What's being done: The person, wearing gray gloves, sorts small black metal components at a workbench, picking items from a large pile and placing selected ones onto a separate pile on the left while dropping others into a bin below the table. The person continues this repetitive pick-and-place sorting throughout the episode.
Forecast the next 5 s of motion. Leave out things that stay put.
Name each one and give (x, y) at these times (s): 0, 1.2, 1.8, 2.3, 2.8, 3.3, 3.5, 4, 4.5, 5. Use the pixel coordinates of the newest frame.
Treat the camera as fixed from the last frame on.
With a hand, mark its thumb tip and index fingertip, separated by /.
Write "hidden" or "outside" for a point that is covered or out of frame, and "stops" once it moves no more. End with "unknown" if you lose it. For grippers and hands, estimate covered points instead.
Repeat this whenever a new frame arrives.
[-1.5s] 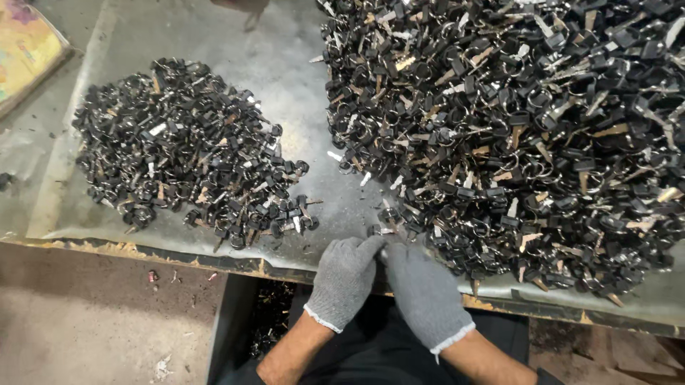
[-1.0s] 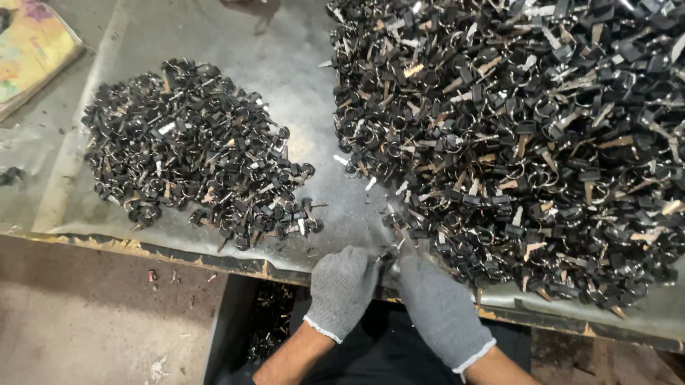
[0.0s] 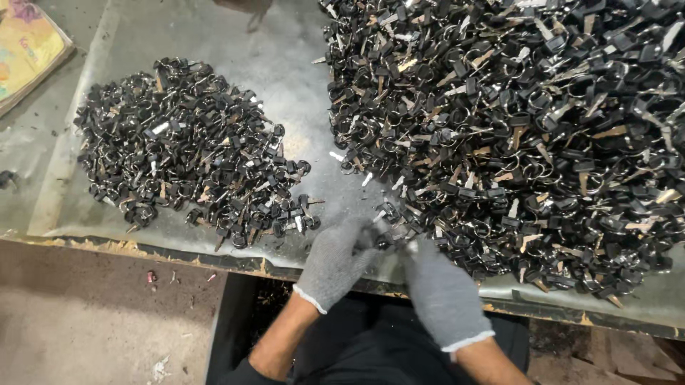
black-headed keys on a ring: (383, 240) (382, 239) (385, 237) (383, 241) (383, 240) (383, 241) (385, 238) (385, 253) (384, 241) (300, 206)
small metal trimming knife: (410, 244) (387, 248) (394, 245) (391, 246) (388, 246) (381, 258) (397, 243) (392, 247) (381, 253) (388, 241)
left hand: (376, 249)/(371, 222) (368, 259)/(372, 248) (370, 254)/(374, 243) (371, 254)/(377, 234) (370, 258)/(374, 247) (366, 260)/(381, 243) (373, 259)/(374, 245) (371, 254)/(368, 252) (368, 265)/(375, 245) (329, 228)/(326, 212)
right hand: (407, 269)/(407, 255) (396, 265)/(398, 228) (399, 266)/(394, 250) (395, 262)/(402, 228) (393, 266)/(399, 241) (387, 270)/(394, 264) (396, 260)/(400, 237) (403, 276)/(401, 268) (385, 277)/(394, 267) (397, 267)/(399, 227)

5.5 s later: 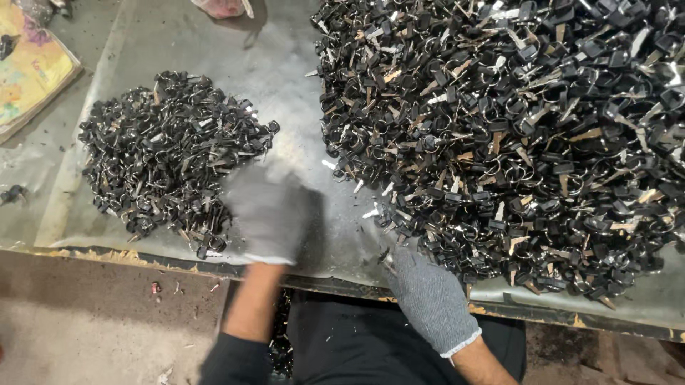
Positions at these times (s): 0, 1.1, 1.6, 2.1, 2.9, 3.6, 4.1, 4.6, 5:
black-headed keys on a ring: hidden (376, 236) (380, 248) (385, 243) (380, 257) (377, 247) (380, 254) (382, 260) (378, 262)
small metal trimming knife: (384, 255) (397, 247) (385, 259) (394, 251) (388, 249) (383, 247) (389, 253) (391, 264) (389, 257)
left hand: (288, 168)/(280, 179) (374, 258)/(370, 245) (370, 261)/(371, 254) (365, 263)/(369, 244) (371, 269)/(366, 263) (367, 261)/(360, 265) (368, 264)/(362, 264) (371, 271)/(362, 267) (371, 277)/(364, 276)
right hand: (392, 274)/(400, 239) (407, 282)/(414, 270) (394, 274)/(400, 259) (395, 272)/(402, 262) (401, 284)/(401, 273) (392, 260)/(398, 247) (391, 271)/(403, 260) (399, 285)/(406, 277) (381, 280)/(393, 274)

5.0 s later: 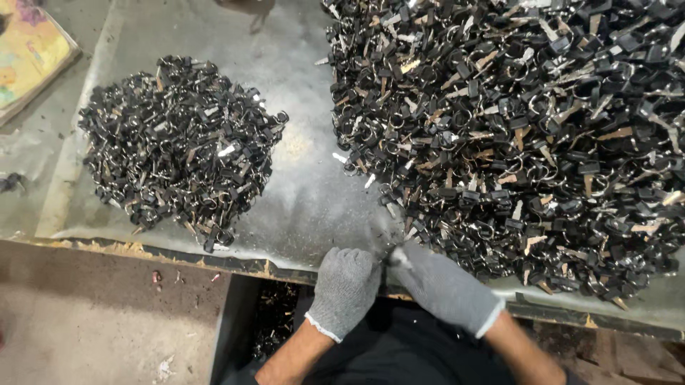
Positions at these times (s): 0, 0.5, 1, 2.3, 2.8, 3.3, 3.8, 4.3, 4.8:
black-headed keys on a ring: (385, 257) (392, 240) (387, 238) (387, 243) (389, 239) (386, 234) (388, 235) (388, 240) (385, 234)
small metal trimming knife: (396, 252) (403, 271) (400, 263) hidden hidden (392, 251) (393, 252) (392, 255) (394, 248)
left hand: (377, 271)/(370, 271) (393, 259)/(387, 237) (382, 259)/(372, 234) (377, 259)/(373, 256) (376, 255)/(376, 251) (372, 259)/(372, 253) (372, 260)/(373, 253) (372, 261)/(372, 255) (375, 254)/(375, 250)
right hand: (388, 275)/(399, 269) (407, 287)/(414, 259) (402, 282)/(404, 260) (404, 262)/(408, 256) (393, 262)/(399, 256) (396, 263)/(404, 254) (395, 271)/(406, 262) (402, 264)/(410, 263) (392, 265)/(401, 241)

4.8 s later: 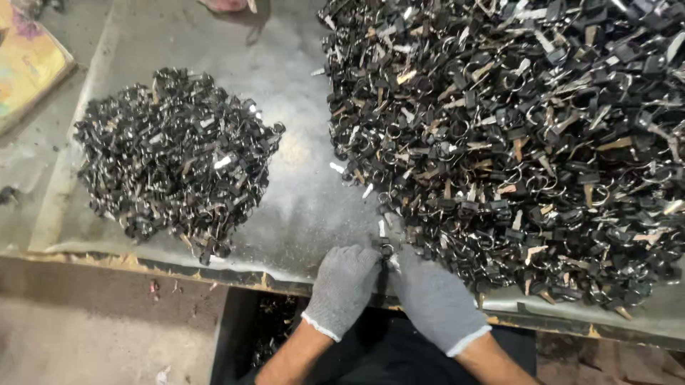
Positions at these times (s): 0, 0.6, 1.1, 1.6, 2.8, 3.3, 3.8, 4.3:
black-headed keys on a ring: (384, 244) (381, 248) (387, 263) (309, 228) (249, 237) stops
left hand: (375, 265)/(375, 260) (372, 269)/(378, 248) (378, 279)/(372, 278) (341, 244)/(335, 241) (378, 268)/(373, 262) (375, 269)/(373, 269) (373, 270)/(368, 268) (378, 274)/(368, 276)
right hand: (392, 275)/(400, 250) (388, 273)/(398, 261) (407, 281)/(408, 274) (396, 282)/(406, 261) (390, 281)/(396, 259) (398, 275)/(399, 259) (395, 282)/(403, 267) (388, 280)/(393, 257)

